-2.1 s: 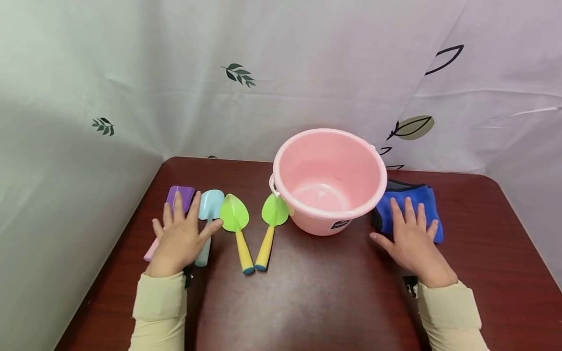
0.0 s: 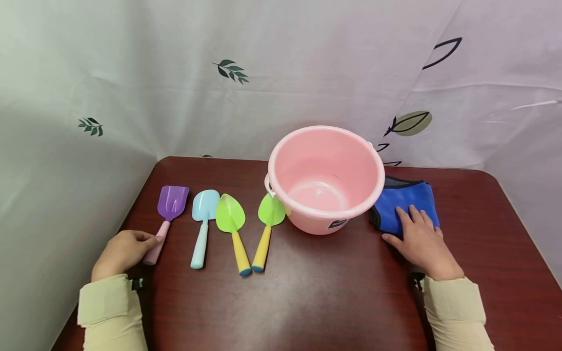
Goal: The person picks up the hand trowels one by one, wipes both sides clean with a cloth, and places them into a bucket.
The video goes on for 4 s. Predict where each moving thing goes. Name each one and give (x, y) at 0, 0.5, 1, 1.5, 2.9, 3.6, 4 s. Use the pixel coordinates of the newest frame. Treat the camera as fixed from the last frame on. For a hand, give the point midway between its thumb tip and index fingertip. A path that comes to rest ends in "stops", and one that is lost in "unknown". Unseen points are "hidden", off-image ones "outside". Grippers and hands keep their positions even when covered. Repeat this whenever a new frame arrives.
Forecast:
purple trowel with pink handle: (167, 221) (168, 221) (168, 221) (169, 221) (162, 205) (193, 212) (221, 224)
left hand: (146, 241) (149, 241) (150, 240) (147, 240) (137, 227) (164, 233) (190, 240)
right hand: (390, 223) (396, 223) (402, 221) (407, 217) (435, 201) stops

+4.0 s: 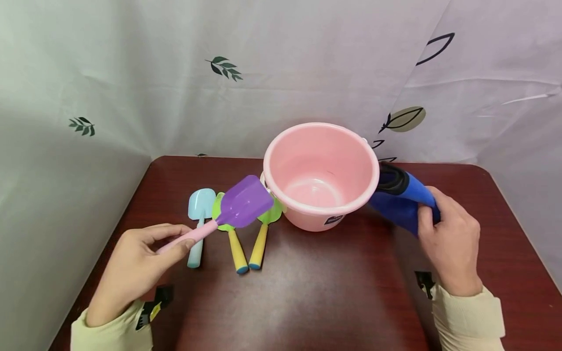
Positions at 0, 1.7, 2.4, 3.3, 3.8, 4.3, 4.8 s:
purple trowel with pink handle: (216, 223) (289, 265) (300, 277) (302, 281) (299, 276) stops
blue cloth with black trim: (404, 198) hidden (379, 265) (326, 277) (322, 275) (322, 276) (326, 280)
left hand: (186, 240) (252, 280) (263, 288) (268, 291) (269, 283) (274, 283) (274, 282)

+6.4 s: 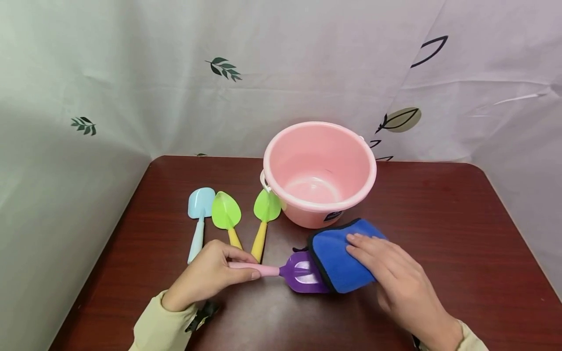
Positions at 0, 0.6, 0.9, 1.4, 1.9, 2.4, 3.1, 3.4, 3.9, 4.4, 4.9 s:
purple trowel with pink handle: (282, 271) (294, 274) (294, 274) (290, 272) (289, 270) (286, 267) (282, 265) (285, 262) (289, 262) (293, 262) (296, 263)
blue cloth with black trim: (349, 256) (322, 264) (320, 266) (323, 265) (328, 270) (342, 264) (369, 253) (384, 245) (382, 243) (378, 242) (368, 244)
left hand: (255, 274) (271, 277) (272, 276) (269, 273) (266, 269) (259, 266) (254, 266) (256, 265) (261, 270) (268, 267) (271, 268)
right hand: (359, 259) (325, 269) (316, 278) (313, 284) (319, 287) (334, 281) (367, 263) (385, 251) (388, 248) (383, 247) (374, 247)

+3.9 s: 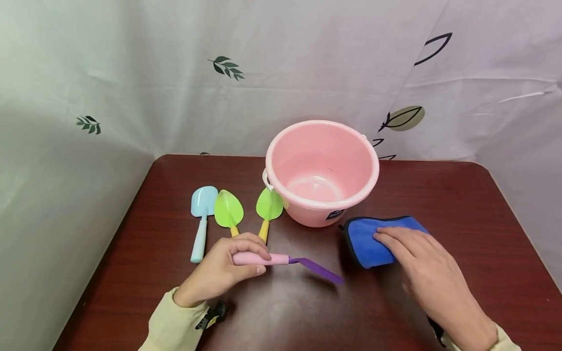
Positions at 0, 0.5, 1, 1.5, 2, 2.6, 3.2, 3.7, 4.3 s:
purple trowel with pink handle: (291, 260) (295, 261) (298, 261) (301, 257) (303, 260) (302, 263) (300, 260) (297, 256) (295, 254)
blue cloth with black trim: (385, 242) (380, 241) (370, 243) (354, 248) (339, 257) (325, 267) (327, 263) (335, 260) (351, 259)
left hand: (263, 268) (270, 265) (273, 266) (279, 267) (281, 265) (279, 266) (278, 264) (274, 260) (270, 259)
right hand: (391, 246) (385, 245) (376, 246) (359, 252) (340, 264) (318, 285) (322, 280) (332, 275) (348, 273)

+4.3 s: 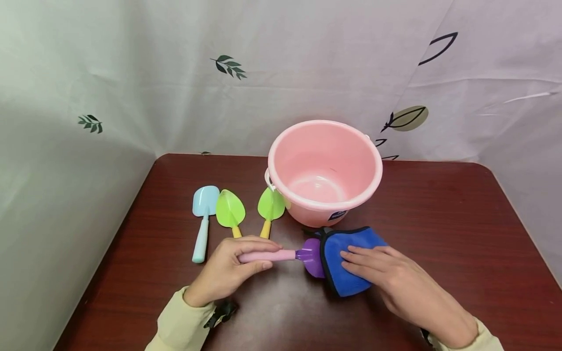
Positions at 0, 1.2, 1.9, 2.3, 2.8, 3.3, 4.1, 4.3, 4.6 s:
purple trowel with pink handle: (298, 254) (302, 259) (304, 260) (302, 261) (302, 258) (300, 257) (289, 253) (281, 250) (271, 248)
blue cloth with black trim: (354, 260) (359, 256) (334, 265) (331, 265) (336, 265) (342, 264) (355, 265) (359, 263) (369, 264)
left hand: (272, 259) (278, 263) (282, 266) (280, 266) (279, 264) (275, 263) (262, 259) (255, 256) (242, 256)
right hand: (351, 274) (366, 259) (333, 277) (327, 283) (333, 283) (340, 282) (354, 280) (363, 275) (377, 269)

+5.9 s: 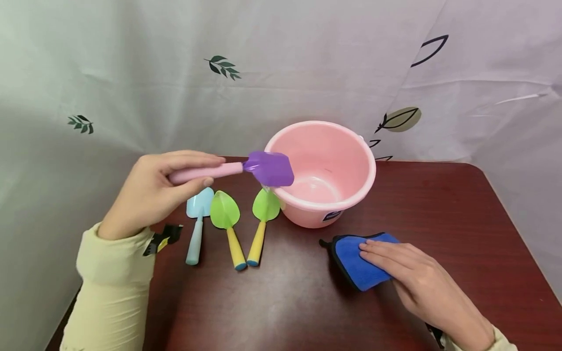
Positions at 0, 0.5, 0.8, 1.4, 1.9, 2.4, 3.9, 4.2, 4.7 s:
purple trowel with pink handle: (243, 168) (271, 162) (281, 166) (284, 177) (285, 183) stops
light blue trowel: (199, 220) (199, 220) (199, 220) (199, 220) (199, 220) (199, 220) (202, 220) (200, 221) (187, 218)
left hand: (210, 173) (253, 165) (269, 165) (276, 170) (281, 158) (211, 170) (193, 242) (193, 241) (182, 239)

